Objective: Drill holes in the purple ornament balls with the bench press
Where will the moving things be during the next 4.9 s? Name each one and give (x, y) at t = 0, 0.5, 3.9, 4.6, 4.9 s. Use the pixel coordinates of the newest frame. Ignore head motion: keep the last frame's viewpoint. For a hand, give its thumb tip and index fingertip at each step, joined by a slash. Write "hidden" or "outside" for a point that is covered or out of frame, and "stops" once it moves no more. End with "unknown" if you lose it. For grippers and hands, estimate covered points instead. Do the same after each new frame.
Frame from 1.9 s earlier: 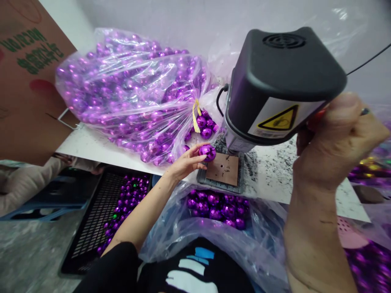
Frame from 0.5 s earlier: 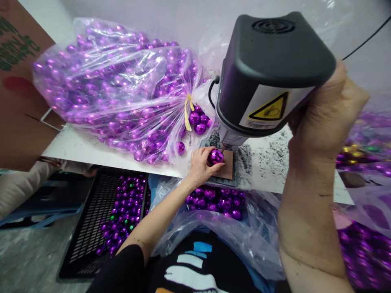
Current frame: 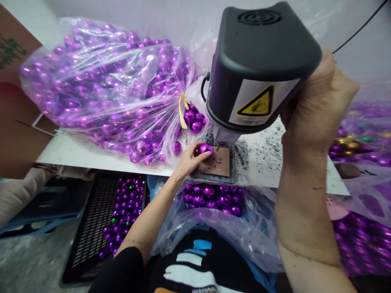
purple ornament ball: (206, 151) (216, 157) hidden hidden hidden
purple ornament ball: (177, 147) (177, 147) hidden (190, 142) (196, 151)
left hand: (210, 151)/(206, 144) (222, 162)/(217, 148) (197, 157)/(196, 148) (197, 145)/(196, 132) (190, 144)/(199, 141)
right hand: (319, 43)/(289, 88) (314, 43)/(291, 88) (297, 53)/(280, 93) (292, 55)/(282, 89) (291, 54)/(287, 91)

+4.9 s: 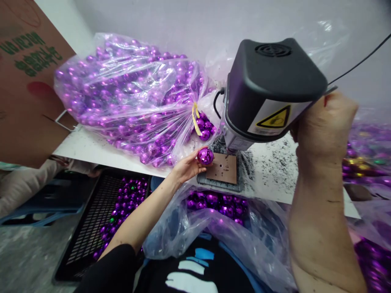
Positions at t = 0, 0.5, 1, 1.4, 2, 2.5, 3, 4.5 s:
purple ornament ball: (206, 156) (209, 163) (131, 181) hidden hidden hidden hidden hidden
purple ornament ball: hidden hidden hidden hidden (203, 142) (213, 162) (215, 159) (225, 163)
metal press lever with red knob: (327, 94) (329, 93) (328, 94) (329, 94) (329, 93) (328, 93) (328, 93) (331, 132)
left hand: (200, 149)/(208, 147) (204, 161)/(211, 156) (124, 178)/(137, 172) (171, 153)/(172, 148) (204, 143)/(203, 134) (212, 169)/(215, 153) (221, 164)/(217, 151) (229, 168)/(226, 157)
right hand: (303, 78)/(298, 108) (310, 75)/(298, 106) (306, 73)/(297, 108) (298, 81)/(299, 108) (301, 81)/(299, 110) (306, 78)/(295, 107) (309, 77)/(299, 106) (312, 110)/(295, 132)

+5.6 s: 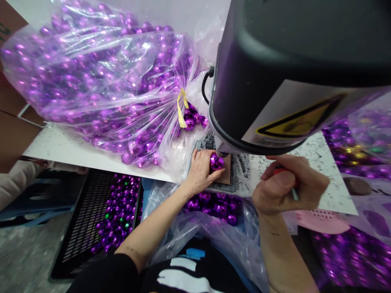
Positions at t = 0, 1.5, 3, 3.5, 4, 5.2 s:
purple ornament ball: hidden hidden (195, 156) (202, 157) (215, 160) (217, 161)
metal press lever with red knob: (287, 182) (342, 114) (341, 79) hidden hidden (359, 70)
left hand: (222, 167)/(216, 155) (194, 152)/(197, 141) (188, 145)/(204, 155) (207, 162)/(204, 148) (222, 168)/(216, 151) (225, 167)/(217, 154)
right hand: (274, 171)/(275, 155) (373, 83)/(304, 118) unknown

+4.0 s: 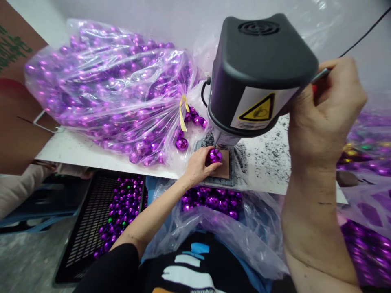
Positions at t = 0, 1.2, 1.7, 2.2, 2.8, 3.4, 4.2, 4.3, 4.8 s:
metal press lever with red knob: hidden (322, 78) (334, 112) (285, 171) (263, 158) (329, 75) (320, 77) (321, 77) (323, 74)
left hand: (221, 164)/(215, 149) (224, 163)/(217, 151) (222, 163)/(216, 152) (223, 163)/(216, 153) (223, 163)/(216, 152) (223, 166)/(216, 151) (204, 188)/(202, 172) (185, 152)/(187, 145) (182, 139)/(186, 132)

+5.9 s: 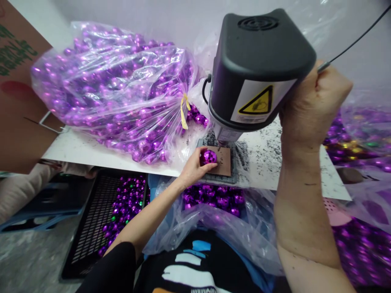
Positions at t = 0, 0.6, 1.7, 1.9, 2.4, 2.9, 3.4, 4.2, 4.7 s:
purple ornament ball: (209, 157) (217, 156) (217, 158) (217, 158) (216, 158) (217, 157) (218, 158) hidden hidden
metal press lever with red knob: (321, 69) (320, 69) (279, 154) (277, 152) (276, 154) (271, 155) (272, 150) (300, 104) (322, 67)
left hand: (216, 164)/(209, 149) (224, 161)/(218, 149) (222, 161)/(217, 151) (222, 161)/(217, 151) (222, 161)/(216, 151) (223, 160)/(216, 151) (222, 161)/(217, 151) (198, 150)/(199, 149) (191, 146)/(195, 143)
right hand: (311, 43)/(296, 92) (311, 48)/(291, 91) (266, 147)/(268, 139) (267, 147)/(265, 140) (262, 150)/(262, 143) (261, 155)/(259, 147) (276, 144)/(264, 139) unknown

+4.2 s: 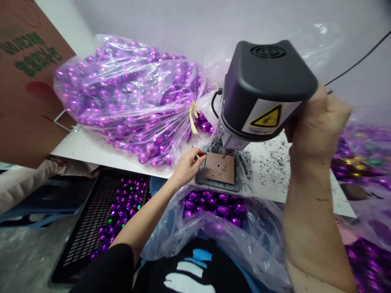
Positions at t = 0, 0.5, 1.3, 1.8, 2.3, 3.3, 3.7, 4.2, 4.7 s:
purple ornament ball: hidden hidden (201, 147) (209, 159) (208, 159) (210, 164) (213, 161) (223, 162) (222, 163)
metal press lever with red knob: (306, 120) (327, 89) (326, 88) (329, 88) (328, 87) (329, 88) (330, 88) (331, 87) (327, 127)
left hand: (205, 155)/(206, 155) (197, 151)/(201, 149) (206, 153)/(203, 140) (204, 152)/(213, 156) (204, 150)/(217, 155) (205, 158)/(212, 157) (220, 168)/(215, 153) (230, 169)/(224, 156) (229, 170)/(224, 157)

